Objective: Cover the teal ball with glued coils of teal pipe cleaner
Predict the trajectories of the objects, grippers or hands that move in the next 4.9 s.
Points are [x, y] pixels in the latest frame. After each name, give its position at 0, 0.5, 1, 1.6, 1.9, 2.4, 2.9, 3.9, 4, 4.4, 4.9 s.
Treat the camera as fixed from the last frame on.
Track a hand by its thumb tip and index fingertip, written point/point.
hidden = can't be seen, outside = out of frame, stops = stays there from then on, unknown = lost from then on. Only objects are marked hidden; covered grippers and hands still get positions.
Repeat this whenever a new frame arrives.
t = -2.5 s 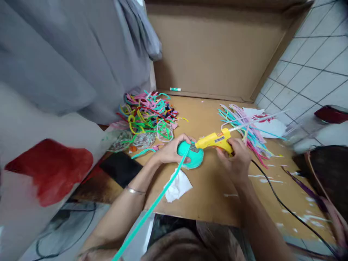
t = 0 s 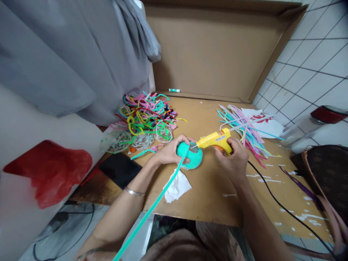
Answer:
yellow hot glue gun: [216, 140] [221, 137] [227, 142] [231, 145] stops
long teal pipe cleaner: [155, 204] [157, 199] [156, 203] [154, 207] [164, 209] [262, 178] [263, 168] [262, 174] [260, 174] [261, 174] [260, 171]
left hand: [190, 164]/[188, 146] [191, 164]/[188, 146] [190, 164]/[188, 146] [191, 164]/[189, 145] [191, 163]/[188, 146] [190, 164]/[188, 146] [190, 164]/[189, 147] [189, 145]/[189, 146] [190, 145]/[189, 147] [190, 145]/[189, 146] [192, 148]/[189, 146]
right hand: [217, 147]/[222, 143] [219, 144]/[224, 143] [227, 146]/[232, 145] [204, 155]/[206, 146] [182, 166]/[177, 166] [201, 154]/[199, 154] [200, 153]/[200, 155] stops

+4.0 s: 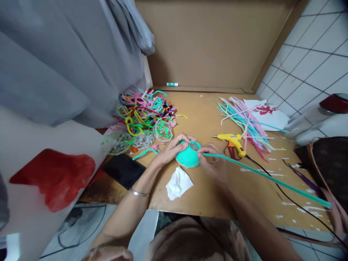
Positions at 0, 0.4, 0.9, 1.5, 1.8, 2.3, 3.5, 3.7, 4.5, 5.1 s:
long teal pipe cleaner: [262, 173] [263, 173] [261, 171] [264, 176] [261, 172] [244, 159] [242, 150] [241, 150] [260, 170] [259, 175]
left hand: [190, 145]/[189, 146] [189, 144]/[189, 145] [192, 148]/[189, 145] [192, 150]/[189, 146] [192, 151]/[189, 145] [191, 151]/[189, 146] [192, 154]/[190, 147] stops
right hand: [199, 154]/[199, 157] [199, 153]/[198, 156] [199, 153]/[199, 156] [198, 154]/[198, 158] [198, 154]/[198, 157] [198, 153]/[202, 155] [199, 153]/[203, 155] [199, 153]/[203, 154] [197, 154]/[192, 146] [197, 154]/[191, 147]

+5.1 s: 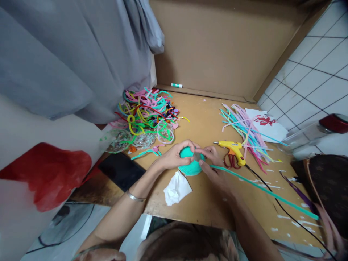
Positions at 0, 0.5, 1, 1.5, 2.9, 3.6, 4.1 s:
long teal pipe cleaner: [262, 188] [265, 192] [266, 191] [260, 189] [251, 197] [241, 199] [231, 202]
left hand: [192, 160]/[193, 154] [193, 160]/[194, 151] [194, 159]/[194, 149] [195, 154]/[194, 149] [198, 174]/[197, 150] [196, 169]/[193, 150] [195, 169]/[193, 149]
right hand: [200, 161]/[193, 152] [200, 160]/[193, 153] [201, 160]/[195, 152] [201, 158]/[196, 149] [199, 157]/[196, 148] [198, 154]/[196, 146] [194, 156]/[195, 146]

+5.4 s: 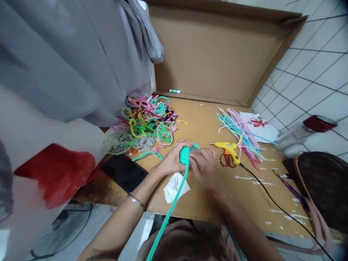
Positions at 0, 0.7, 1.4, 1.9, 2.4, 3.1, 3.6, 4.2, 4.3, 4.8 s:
yellow hot glue gun: [228, 149] [228, 147] [219, 131] [214, 139] stops
long teal pipe cleaner: [171, 208] [182, 172] [152, 157] [146, 173] [145, 180] [158, 197] [156, 194] [153, 191] [156, 194] [158, 195]
left hand: [189, 165]/[191, 147] [191, 158]/[184, 138] [191, 158]/[189, 137] [188, 162]/[191, 139] [189, 163]/[192, 140] stops
right hand: [191, 157]/[189, 158] [225, 150]/[235, 151] [219, 138]/[224, 137] [215, 145]/[219, 147] [215, 146]/[219, 149] [217, 147]/[220, 150] stops

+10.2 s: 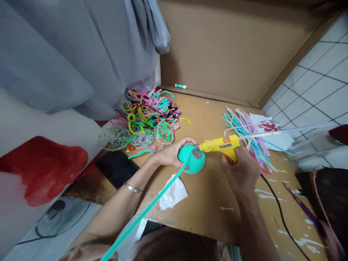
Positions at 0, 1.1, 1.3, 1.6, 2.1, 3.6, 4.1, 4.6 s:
yellow hot glue gun: [223, 146] [237, 160] [240, 160] stops
long teal pipe cleaner: [150, 207] [151, 195] [155, 205] [222, 211] [252, 200] [236, 207] [233, 209] [232, 208]
left hand: [190, 172]/[196, 146] [189, 173]/[194, 147] [189, 172]/[195, 149] [188, 172]/[196, 150] [188, 175]/[195, 151] [188, 173]/[195, 152] [188, 173]/[194, 154] [188, 173]/[193, 155]
right hand: [226, 155]/[230, 159] [232, 162]/[244, 160] [192, 170]/[193, 157] [200, 163]/[193, 162] [203, 161]/[203, 165] [200, 164]/[199, 166] stops

